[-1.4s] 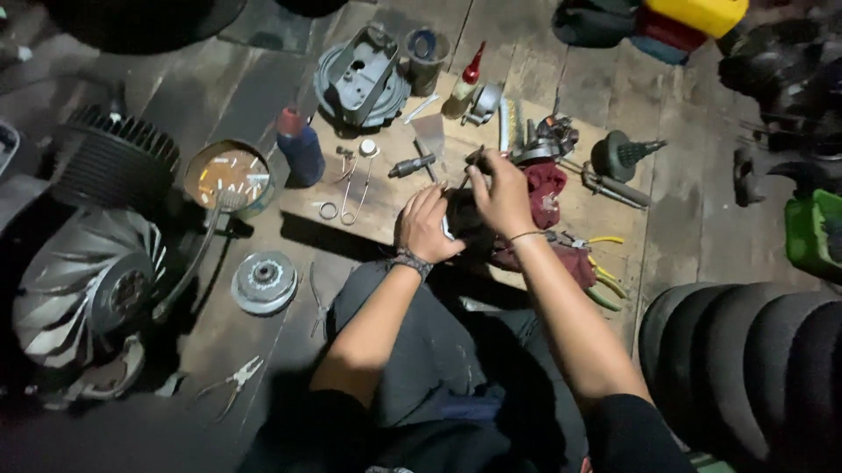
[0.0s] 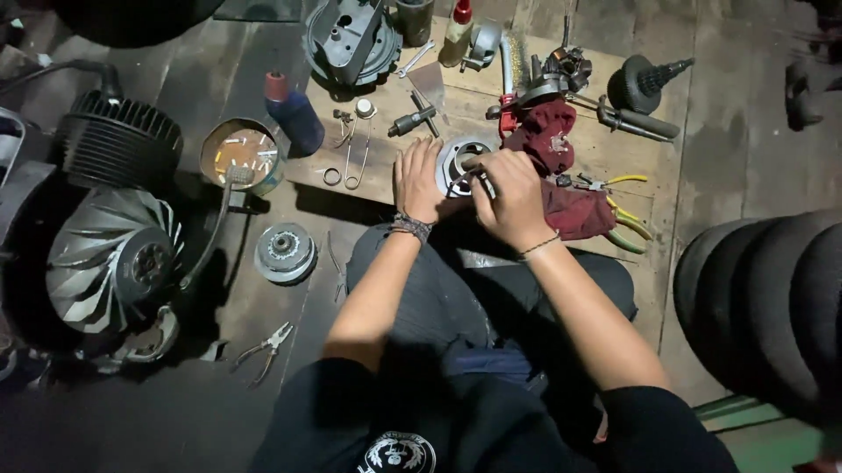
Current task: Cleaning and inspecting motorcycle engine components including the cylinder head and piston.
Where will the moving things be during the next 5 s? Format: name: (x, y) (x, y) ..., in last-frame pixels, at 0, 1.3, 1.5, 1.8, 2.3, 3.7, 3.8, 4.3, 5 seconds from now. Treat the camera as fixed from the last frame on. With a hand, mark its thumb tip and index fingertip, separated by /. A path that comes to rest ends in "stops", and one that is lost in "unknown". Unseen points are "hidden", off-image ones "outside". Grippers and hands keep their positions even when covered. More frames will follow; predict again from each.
thin dark metal file: (467, 175) (465, 170) (532, 162) (528, 183) (507, 159) (494, 165) (491, 170) (495, 162) (487, 168)
left hand: (456, 181)/(440, 138) (470, 194)/(439, 142) stops
right hand: (471, 173)/(467, 166) (483, 159)/(479, 153) (561, 155)/(552, 145) (554, 174)/(555, 161) (511, 164)/(518, 149) (494, 171)/(497, 158) stops

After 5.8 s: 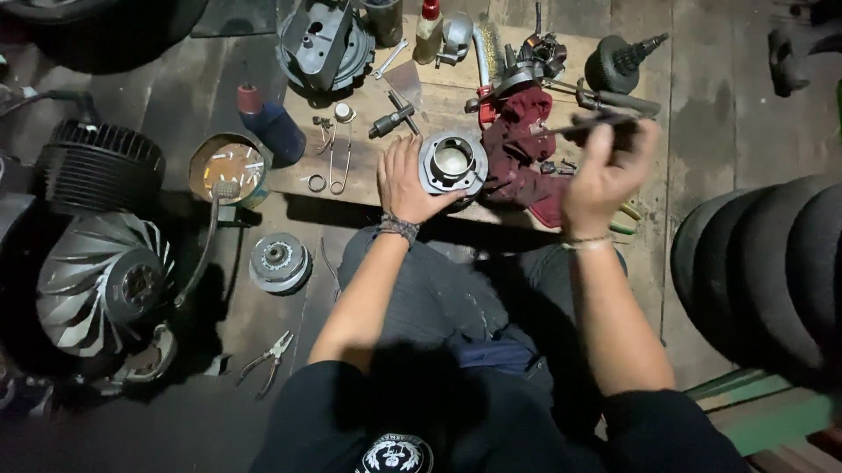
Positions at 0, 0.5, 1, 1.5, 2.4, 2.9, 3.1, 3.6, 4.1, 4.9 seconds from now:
finned metal engine cylinder: (453, 167) (449, 168) (431, 145) (431, 139) (440, 163) stops
thin dark metal file: (579, 127) (599, 190) (590, 211) (578, 216) (571, 206) (521, 154) (500, 144) (457, 130) (460, 126) (458, 144)
left hand: (469, 195)/(424, 138) (461, 161)/(434, 131) (429, 110)/(415, 106) (422, 104)/(411, 113) (450, 167)/(436, 129) (448, 177)/(432, 133) stops
right hand: (595, 126)/(598, 113) (636, 189)/(641, 180) (623, 214)/(627, 204) (613, 218)/(617, 208) (600, 203)/(613, 198) (544, 155)/(551, 148) (523, 142)/(528, 131) (457, 138)/(459, 123) (453, 144)/(455, 117) (463, 153)/(461, 137)

